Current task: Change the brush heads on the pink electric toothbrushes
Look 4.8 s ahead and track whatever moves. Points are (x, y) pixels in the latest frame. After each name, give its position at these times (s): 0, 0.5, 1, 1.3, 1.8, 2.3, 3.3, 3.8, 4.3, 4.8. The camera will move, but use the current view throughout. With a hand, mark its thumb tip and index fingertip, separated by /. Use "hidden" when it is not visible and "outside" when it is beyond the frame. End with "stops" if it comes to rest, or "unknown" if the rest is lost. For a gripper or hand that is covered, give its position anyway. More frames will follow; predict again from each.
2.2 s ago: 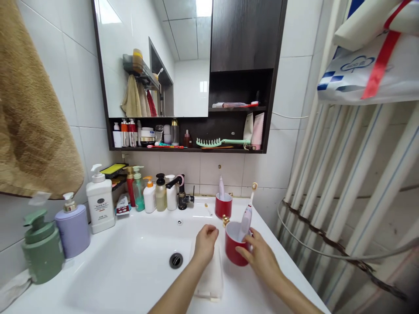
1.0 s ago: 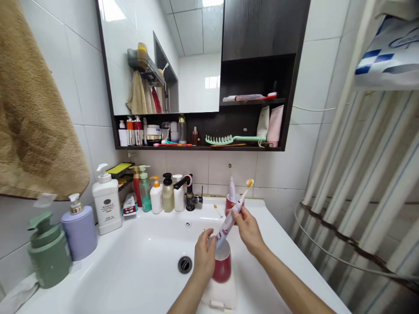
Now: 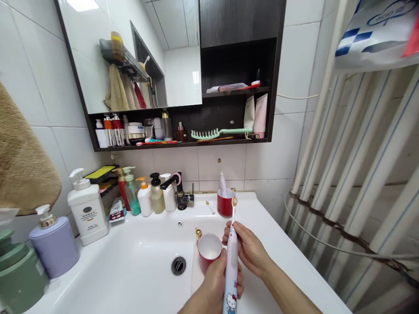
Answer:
pink Hello Kitty electric toothbrush: (231, 272) (232, 272) (232, 273) (222, 267) (220, 249) (216, 250) (237, 275) stops
white brush head with orange bristles: (234, 210) (238, 213) (242, 213) (233, 210) (214, 208) (202, 207) stops
white brush head with yellow bristles: (210, 207) (210, 207) (210, 207) (210, 207) (210, 207) (207, 203) (251, 219) (252, 220) (248, 219) (244, 216)
left hand: (223, 245)/(240, 268) (223, 245)/(239, 271) (224, 247)/(240, 275) (214, 239)/(229, 261) (208, 234)/(226, 252) (205, 231)/(222, 248) (227, 253)/(244, 280) (225, 251)/(244, 282) (224, 249)/(244, 281) (221, 248)/(243, 279)
right hand: (234, 223)/(230, 226) (235, 223)/(233, 226) (239, 220)/(237, 223) (233, 218)/(230, 219) (201, 208)/(202, 207) (207, 212)/(209, 212) (244, 219)/(247, 229) (245, 220)/(246, 229) (243, 221)/(243, 231) (241, 221)/(239, 232)

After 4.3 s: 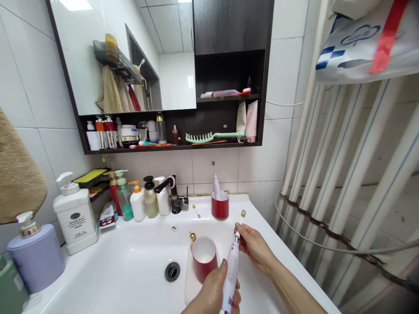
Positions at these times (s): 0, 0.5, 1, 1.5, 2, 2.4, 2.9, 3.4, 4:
red cup with gold ornament: (204, 256) (204, 256) (204, 256) (204, 256) (204, 256) (204, 256) (204, 256) (204, 256) (210, 266)
pink Hello Kitty electric toothbrush: (230, 278) (229, 277) (229, 277) (229, 277) (227, 272) (223, 276) (225, 273) (225, 271) (209, 237)
white brush head with yellow bristles: (241, 221) (237, 218) (238, 218) (236, 218) (236, 219) (232, 216) (234, 216) (234, 216) (214, 202)
left hand: (218, 252)/(237, 283) (214, 251)/(236, 281) (219, 254)/(237, 282) (217, 254)/(236, 281) (223, 255)/(231, 276) (219, 250)/(231, 274) (222, 252)/(230, 271) (219, 251)/(229, 270) (200, 259)/(205, 253)
right hand: (236, 223)/(236, 233) (234, 223)/(232, 234) (234, 223)/(232, 235) (232, 224)/(231, 237) (230, 226)/(229, 238) (229, 227)/(224, 237) (229, 227)/(224, 238) (228, 228)/(222, 237) (209, 217)/(208, 222)

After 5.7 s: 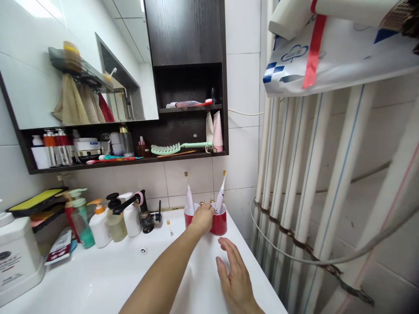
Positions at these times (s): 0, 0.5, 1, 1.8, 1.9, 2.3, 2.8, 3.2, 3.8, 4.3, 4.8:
red cup with gold ornament: (191, 216) (191, 232) (166, 302) (136, 310) stops
pink and blue electric toothbrush: (190, 200) (189, 208) (163, 260) (175, 304) outside (165, 288) (159, 298) (161, 297) (172, 308) outside (163, 312)
white brush head with brownish bristles: (187, 179) (187, 184) (154, 228) (148, 228) (134, 251) (131, 252) (122, 256) (123, 253) (154, 241) (176, 253) (175, 253)
left hand: (215, 217)/(213, 212) (190, 233)/(190, 232) (159, 308)/(169, 304) (138, 265)/(150, 259) (143, 259)/(156, 257) (146, 256)/(150, 261) (141, 255)/(143, 262) (142, 254)/(148, 258) (167, 271)/(178, 283) (174, 280)/(190, 304) (155, 264)/(167, 279)
right hand: (220, 259)/(219, 241) (216, 263)/(214, 247) (186, 281)/(184, 263) (154, 268)/(155, 279) (154, 287)/(152, 307) (154, 308)/(155, 307) (143, 311)/outside (146, 302)/(147, 313) (181, 259)/(179, 269) (187, 255)/(185, 261) (189, 259)/(189, 254)

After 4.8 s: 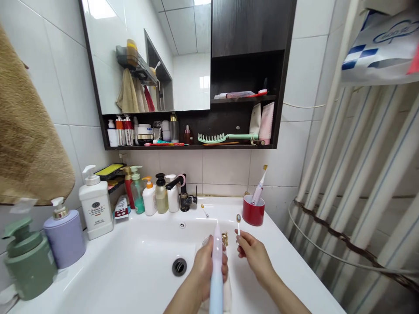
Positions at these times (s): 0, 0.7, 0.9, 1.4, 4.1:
pink and blue electric toothbrush: (217, 272) (214, 249) (215, 249) (222, 262) (199, 265)
white brush head with brownish bristles: (238, 225) (204, 209) (208, 210) stops
left hand: (211, 234)/(223, 247) (204, 233)/(219, 242) (204, 232)/(219, 243) (212, 239)/(228, 254) (193, 234)/(205, 246)
right hand: (238, 237)/(234, 234) (205, 209)/(207, 208) (200, 212)/(201, 209) (207, 222)/(208, 220) (204, 299)/(209, 307)

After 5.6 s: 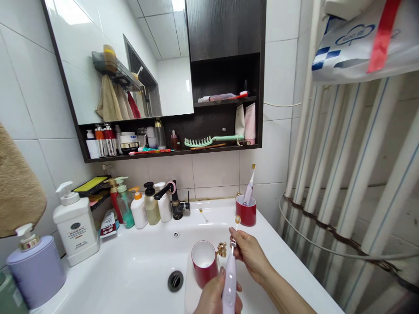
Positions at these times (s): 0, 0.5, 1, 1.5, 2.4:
pink and blue electric toothbrush: (230, 286) (228, 282) (225, 279) (226, 279) (219, 278)
white brush head with orange bristles: (236, 229) (232, 225) (228, 227) (226, 226) (223, 223)
left hand: (223, 264)/(240, 288) (221, 263)/(237, 286) (219, 262)/(234, 282) (220, 262)/(233, 280) (216, 255)/(230, 270)
right hand: (230, 228)/(233, 241) (229, 231)/(227, 243) (225, 233)/(224, 247) (224, 235)/(224, 249) (219, 239)/(217, 250)

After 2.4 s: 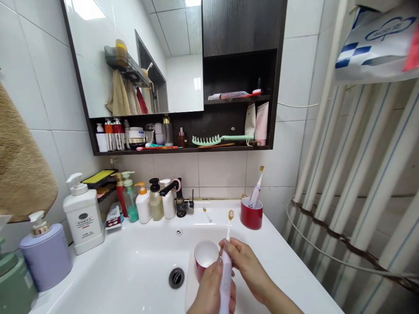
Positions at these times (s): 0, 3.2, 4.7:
pink and blue electric toothbrush: (225, 280) (227, 192) (227, 192)
white brush head with orange bristles: (230, 224) (227, 171) (227, 171)
right hand: (226, 241)/(222, 252) (252, 225)/(251, 207) (253, 211)/(252, 204)

